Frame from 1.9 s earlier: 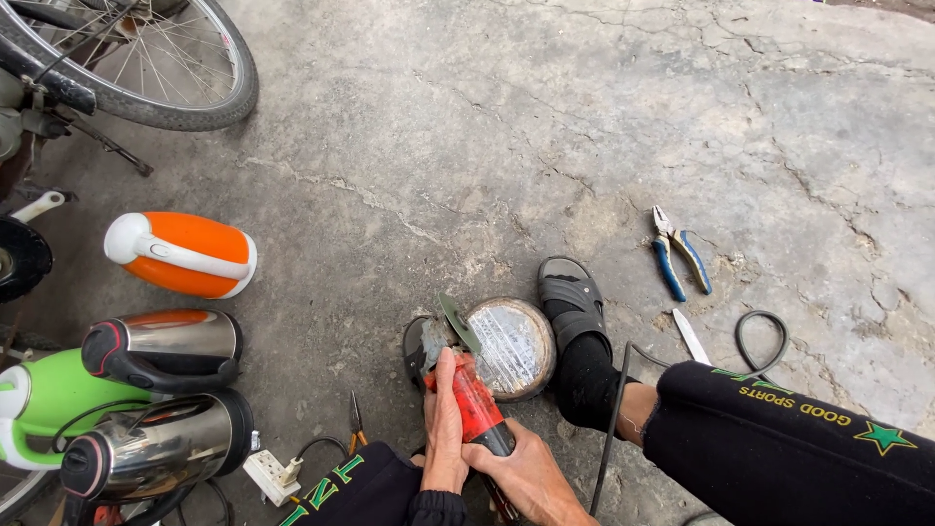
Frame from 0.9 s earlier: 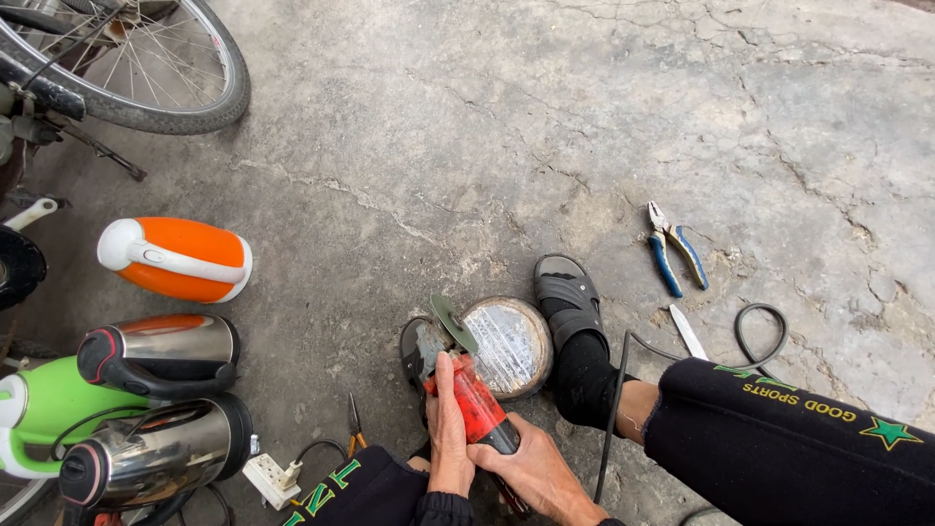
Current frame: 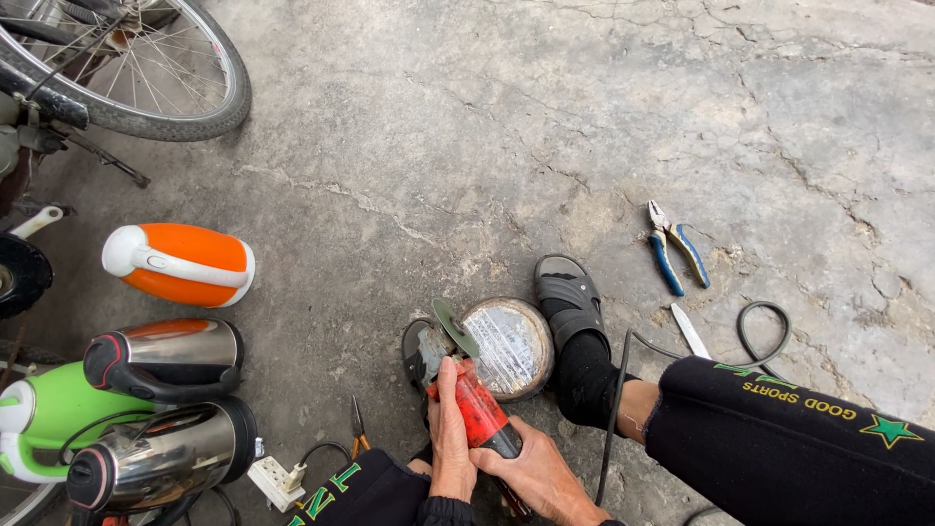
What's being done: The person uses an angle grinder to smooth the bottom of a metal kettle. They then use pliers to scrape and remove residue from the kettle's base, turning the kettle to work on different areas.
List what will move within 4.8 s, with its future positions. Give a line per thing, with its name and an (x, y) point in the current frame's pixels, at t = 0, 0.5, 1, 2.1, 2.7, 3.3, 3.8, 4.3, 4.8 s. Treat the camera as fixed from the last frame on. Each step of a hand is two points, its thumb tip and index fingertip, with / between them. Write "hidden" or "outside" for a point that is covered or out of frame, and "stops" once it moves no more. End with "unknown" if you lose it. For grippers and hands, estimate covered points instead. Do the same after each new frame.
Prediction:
left hand: (444, 363)/(463, 362) (449, 363)/(472, 364) (451, 363)/(471, 364) (443, 358)/(455, 355) (440, 353)/(444, 350) (446, 360)/(459, 358) (450, 363)/(468, 366) (451, 368)/(468, 369) (454, 372)/(472, 382)
right hand: (471, 450)/(487, 443) (475, 448)/(486, 441) (475, 448)/(485, 441) (468, 440)/(482, 437) (465, 436)/(476, 428) (470, 440)/(480, 436) (473, 446)/(484, 445) (475, 453)/(490, 451) (476, 459)/(491, 456)

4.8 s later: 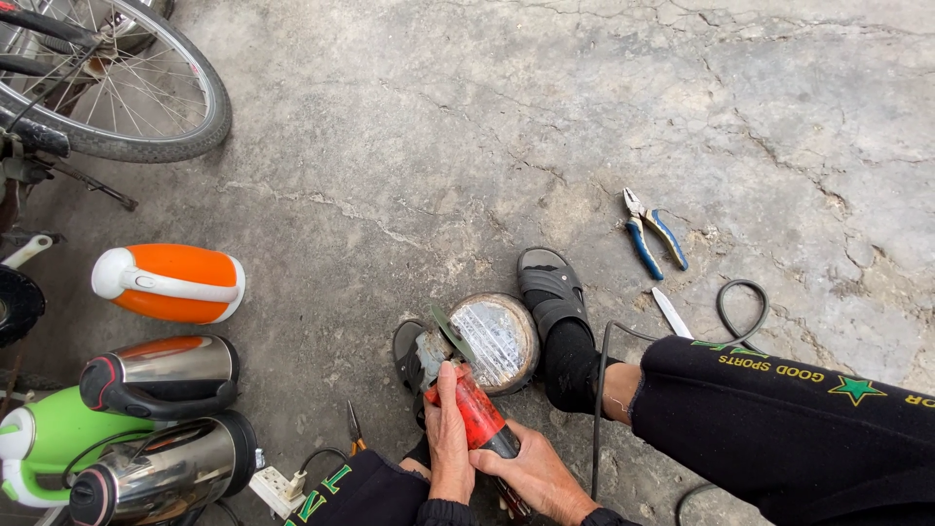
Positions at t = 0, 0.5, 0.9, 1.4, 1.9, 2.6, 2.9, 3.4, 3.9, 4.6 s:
red angle grinder: (469, 399) (471, 401) (470, 403) (471, 403) (473, 405) (477, 409) (477, 410) (482, 416) (473, 421) (488, 428)
left hand: (443, 369)/(463, 378) (444, 373)/(462, 385) (444, 373)/(462, 384) (445, 374)/(465, 376) (446, 376)/(463, 380) (449, 379)/(470, 380) (449, 380)/(462, 380) (452, 384)/(475, 390) (445, 397)/(444, 395) (459, 394)/(463, 395)
right hand: (470, 453)/(486, 449) (474, 456)/(488, 452) (473, 458)/(493, 457) (474, 460)/(493, 457) (474, 460)/(491, 457) (477, 461)/(491, 455) (477, 463)/(493, 458) (481, 466)/(492, 456) (478, 480)/(492, 467) (488, 476)/(501, 468)

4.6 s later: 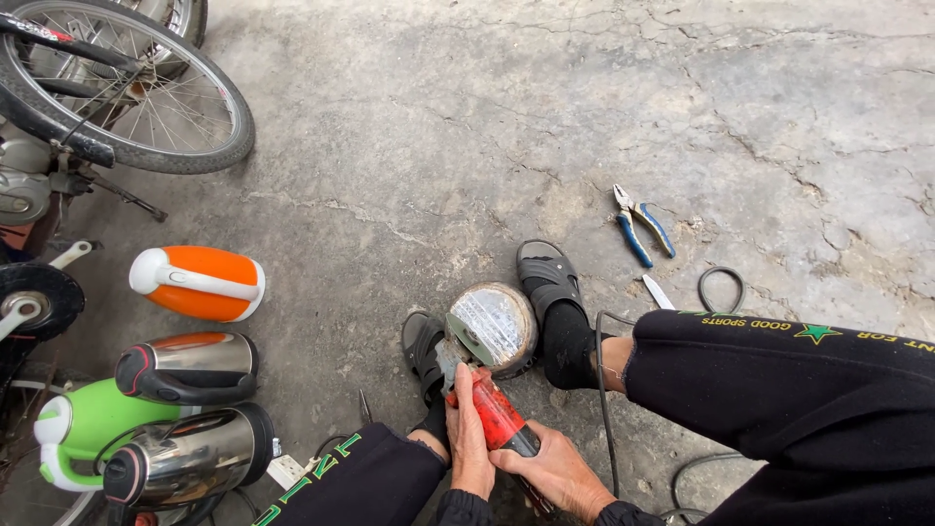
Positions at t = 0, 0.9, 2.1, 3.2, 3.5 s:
red angle grinder: (489, 405) (491, 402) (493, 408) (463, 386) (477, 388)
left hand: (461, 370)/(466, 378) (462, 372)/(473, 376) (466, 376)/(481, 386) (447, 374)/(474, 336) (589, 456)/(532, 352)
right hand: (489, 447)/(503, 445) (492, 448)/(506, 445) (497, 456)/(506, 449) (504, 409)/(509, 402) (542, 317)/(549, 347)

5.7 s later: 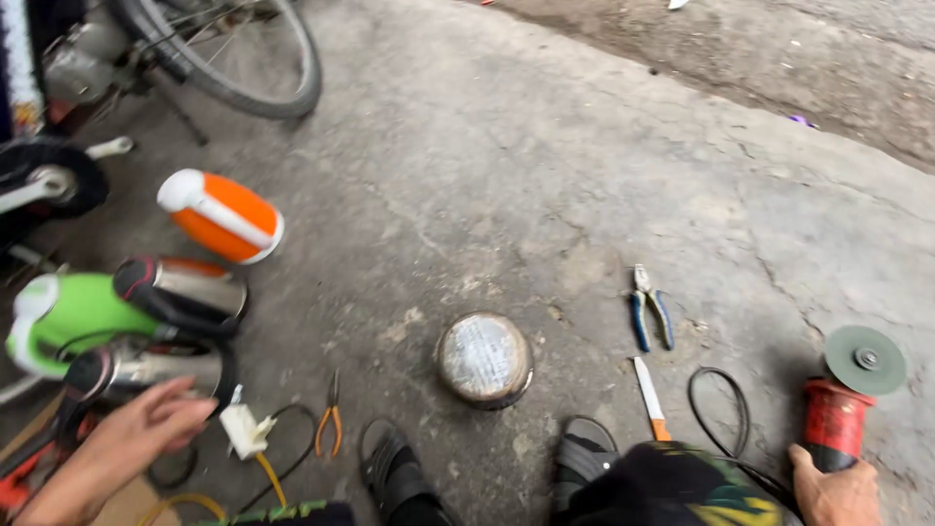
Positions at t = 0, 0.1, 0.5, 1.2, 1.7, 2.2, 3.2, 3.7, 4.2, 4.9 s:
red angle grinder: (839, 409) (833, 408) (819, 416) stops
scorched metal kettle body: (485, 359) (485, 359) (485, 359) (485, 359) (485, 359) (489, 365) (493, 391) (427, 412) (410, 419) (430, 425)
orange-handled knife: (653, 409) (653, 409) (653, 409) (634, 411) (618, 418) (530, 395) (709, 406) (498, 485) (475, 449) (500, 440)
left hand: (203, 407)/(198, 382) (229, 395)/(225, 362) (249, 402)/(253, 356) (372, 398)/(380, 379) (428, 346)/(435, 349) (443, 344)/(446, 352) (468, 361)/(472, 364) (403, 411)/(425, 399) (404, 429)/(418, 419) (411, 401)/(434, 421)

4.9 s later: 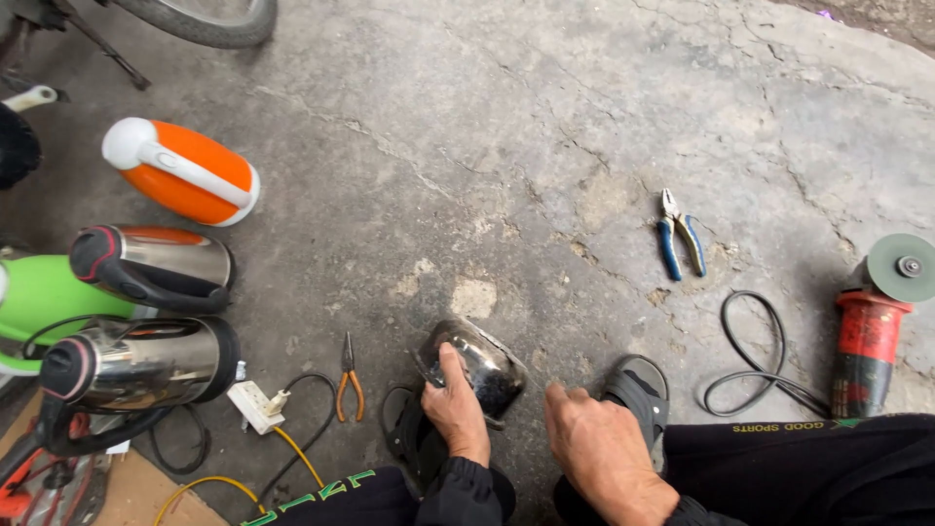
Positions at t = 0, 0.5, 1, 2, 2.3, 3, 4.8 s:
scorched metal kettle body: (473, 371) (498, 371) (493, 371) (442, 339) (431, 321) (364, 366) (319, 407)
orange-handled knife: (560, 375) (575, 372) (566, 386) (594, 360) stops
blue-handled pliers: (676, 232) (676, 232) (676, 232) (676, 232) (682, 227) (577, 401) (495, 477)
left hand: (445, 349)/(471, 367) (490, 364)/(491, 371) (498, 373)/(505, 408) (392, 335)/(413, 327) (365, 325)/(391, 349) (323, 352)/(348, 411) (267, 415)/(323, 410)
right hand: (550, 406)/(564, 418) (580, 370)/(599, 389) (576, 393)/(589, 391) (610, 288)/(628, 282) (654, 237)/(704, 235) (572, 410)/(552, 411) (514, 501)/(484, 481)

